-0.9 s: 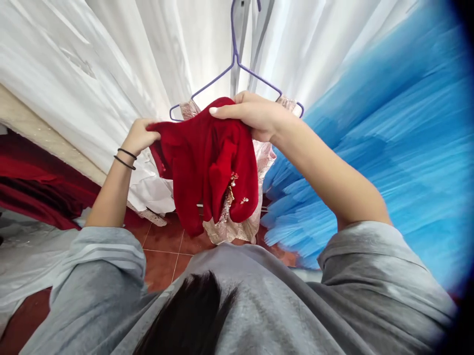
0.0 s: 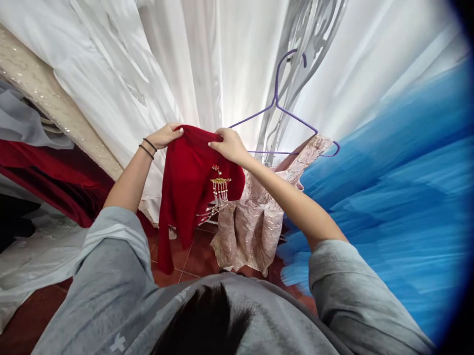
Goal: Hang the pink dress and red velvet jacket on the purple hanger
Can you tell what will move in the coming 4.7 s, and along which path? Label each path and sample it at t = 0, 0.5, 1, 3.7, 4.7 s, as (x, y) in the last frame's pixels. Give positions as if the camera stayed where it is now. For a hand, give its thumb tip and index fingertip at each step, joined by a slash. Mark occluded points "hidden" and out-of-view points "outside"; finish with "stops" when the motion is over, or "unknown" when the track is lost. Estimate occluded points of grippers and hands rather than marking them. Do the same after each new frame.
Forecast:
red velvet jacket: (196, 177) (223, 152) (232, 165) (224, 167) (257, 167)
left hand: (191, 131)/(191, 136) (236, 105)/(237, 105) (227, 131)/(223, 144) (213, 132)/(206, 137) (230, 146)/(217, 152)
right hand: (212, 145)/(212, 143) (237, 121)/(234, 109) (245, 141)/(239, 135) (309, 157)/(304, 158) unknown

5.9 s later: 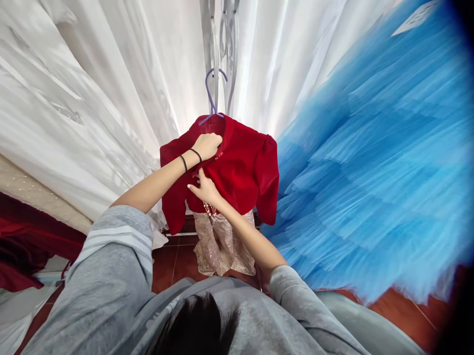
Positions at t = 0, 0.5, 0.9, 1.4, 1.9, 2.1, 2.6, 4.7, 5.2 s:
red velvet jacket: (226, 166) (223, 162) (223, 167) (221, 163) (217, 166) (211, 167) (211, 167) hidden hidden
pink brocade dress: (222, 242) (222, 242) (222, 242) (222, 242) (222, 242) (222, 242) (222, 242) (214, 199) (210, 198)
left hand: (217, 143)/(218, 146) (234, 175)/(220, 163) (205, 166)/(212, 163) (182, 162)/(180, 153) (175, 147)/(171, 144) (162, 151)/(162, 154) (173, 162)/(145, 154) (185, 196)/(190, 195) (147, 161)/(171, 163)
right hand: (187, 184)/(193, 164) (244, 205)/(248, 208) (242, 213)/(246, 214) (248, 183)/(273, 169) (248, 147)/(257, 130) (252, 147)/(256, 130) (236, 158)/(257, 129) unknown

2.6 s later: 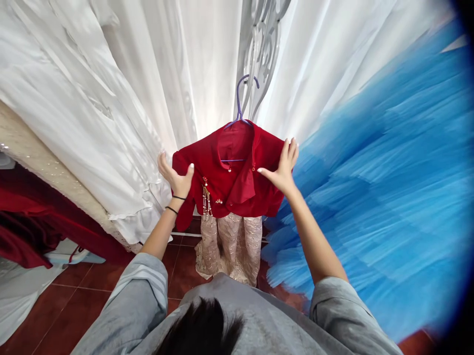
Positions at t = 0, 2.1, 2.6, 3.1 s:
red velvet jacket: (230, 173) hidden hidden (238, 263)
pink brocade dress: (230, 242) (227, 205) (233, 206) (236, 212)
left hand: (191, 164)/(165, 153) (197, 198)/(202, 198) (167, 160)/(189, 164) (196, 153)/(193, 154)

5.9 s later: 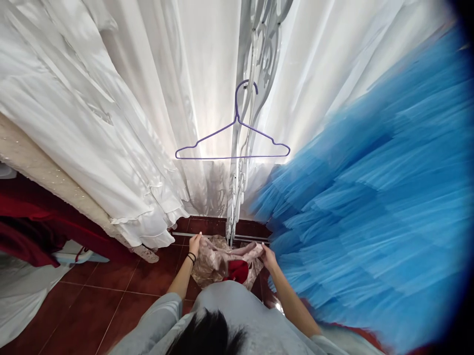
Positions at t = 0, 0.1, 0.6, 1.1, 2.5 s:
pink brocade dress: (222, 261) (224, 256) (227, 228) (217, 218) (241, 214)
left hand: (206, 231)/(203, 240) (204, 220)/(200, 228) (182, 187)/(179, 180) (187, 155)/(184, 151) (192, 159)/(191, 158)
right hand: (259, 233)/(262, 241) (261, 227)/(262, 232) (273, 197)/(275, 187) (265, 188)/(265, 182) (288, 161)/(292, 162)

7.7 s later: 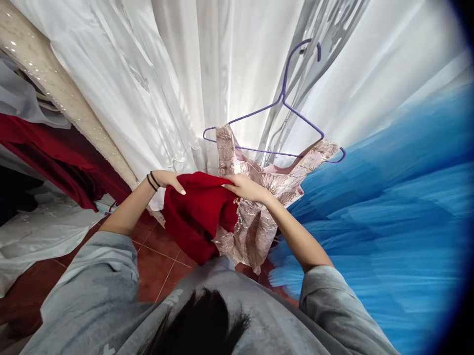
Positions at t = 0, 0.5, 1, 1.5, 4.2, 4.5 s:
red velvet jacket: (199, 212) (192, 155) (228, 145) (232, 155) (253, 156) (254, 157)
left hand: (183, 191)/(200, 185) (197, 112)/(196, 117) (246, 113)/(248, 120) (261, 127)/(264, 128) (236, 131)/(220, 140) (232, 134)/(219, 140)
right hand: (224, 184)/(224, 189) (208, 136)/(210, 139) (242, 131)/(246, 139) (249, 140)/(253, 146) (385, 152)/(384, 153) (368, 160)/(380, 166)

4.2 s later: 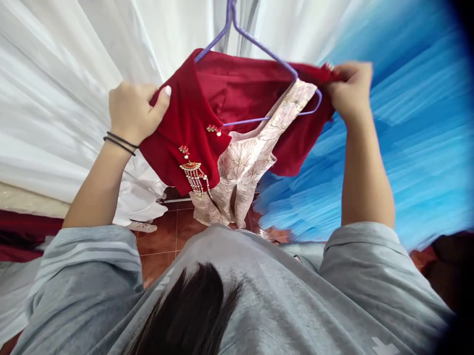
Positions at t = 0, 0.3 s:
right hand: (333, 69)/(331, 71) (319, 84)/(328, 88)

